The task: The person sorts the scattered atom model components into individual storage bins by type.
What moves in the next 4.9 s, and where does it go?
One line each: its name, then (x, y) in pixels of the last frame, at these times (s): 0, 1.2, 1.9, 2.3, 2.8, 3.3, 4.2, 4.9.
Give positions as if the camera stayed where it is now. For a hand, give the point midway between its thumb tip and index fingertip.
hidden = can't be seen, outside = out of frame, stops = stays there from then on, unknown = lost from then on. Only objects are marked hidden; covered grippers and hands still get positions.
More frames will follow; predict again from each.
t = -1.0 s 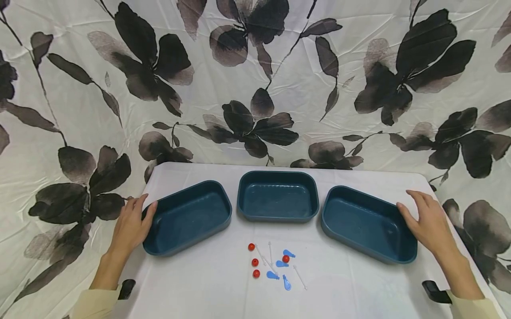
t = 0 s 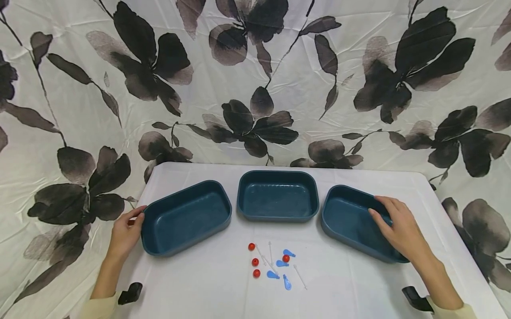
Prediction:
red atom model ball: (286, 259) (286, 259) (286, 259) (286, 259) (287, 257) (282, 247) (264, 218) (248, 203)
right hand: (363, 205) (310, 215) (284, 237) (277, 248) (276, 256) (271, 248) (255, 219) (238, 204)

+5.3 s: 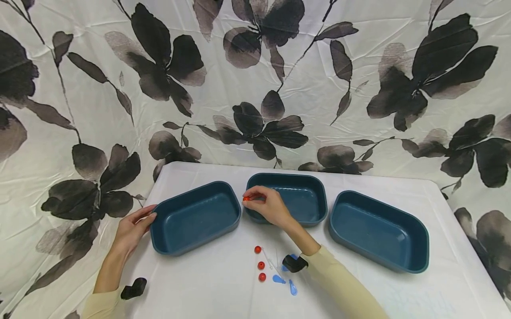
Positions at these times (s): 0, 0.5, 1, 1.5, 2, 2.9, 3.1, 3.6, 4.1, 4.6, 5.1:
red atom model ball: (247, 198) (231, 194) (222, 198) (214, 213) (214, 220) (216, 223) stops
right hand: (237, 200) (222, 195) (211, 201) (205, 216) (206, 223) (208, 220) (209, 217) (217, 216) (227, 219) (240, 225) (245, 241)

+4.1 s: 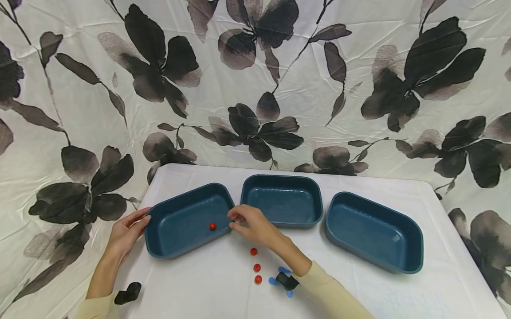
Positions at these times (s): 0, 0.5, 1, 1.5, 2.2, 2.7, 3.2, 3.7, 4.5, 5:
red atom model ball: (254, 252) (254, 252) (253, 253) (253, 254) (246, 241) (235, 226) (224, 216) (218, 213) hidden hidden
right hand: (223, 221) (235, 228) (241, 244) (243, 253) (237, 242) (227, 227) (216, 217) (210, 214) stops

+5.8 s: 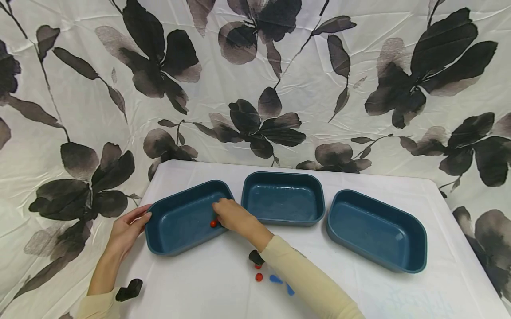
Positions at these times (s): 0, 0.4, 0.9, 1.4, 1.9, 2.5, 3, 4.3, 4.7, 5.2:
red atom model ball: (258, 266) (258, 266) (258, 266) (258, 266) (258, 266) (258, 265) (258, 264) (248, 245) (240, 233) (234, 222)
right hand: (210, 214) (209, 213) (213, 214) (222, 222) (232, 234) (241, 252) (246, 262) (239, 246) (231, 234) (225, 222)

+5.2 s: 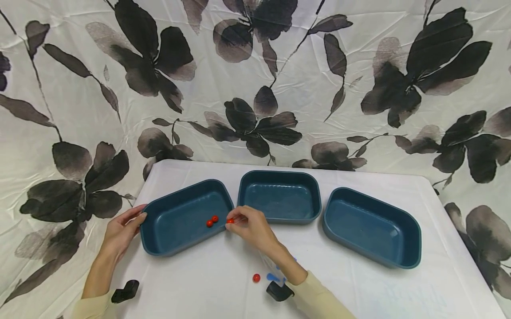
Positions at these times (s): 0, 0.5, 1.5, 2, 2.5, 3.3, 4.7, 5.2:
red atom model ball: (230, 222) (218, 212) (201, 213) (196, 220) (197, 226) hidden (196, 236) (196, 236)
right hand: (221, 222) (209, 214) (192, 215) (187, 223) (188, 228) (190, 229) (209, 217) (220, 222)

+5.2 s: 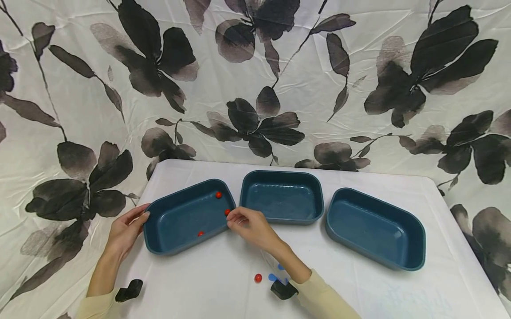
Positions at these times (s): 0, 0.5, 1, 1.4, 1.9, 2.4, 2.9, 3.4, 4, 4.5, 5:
red atom model ball: (258, 278) (258, 278) (258, 278) (258, 278) (258, 278) (258, 278) (257, 272) (258, 254) (252, 239) (245, 228) (236, 217)
right hand: (222, 221) (233, 227) (244, 236) (249, 248) (250, 265) (250, 278) (249, 271) (249, 254) (244, 239) (236, 228) (227, 217)

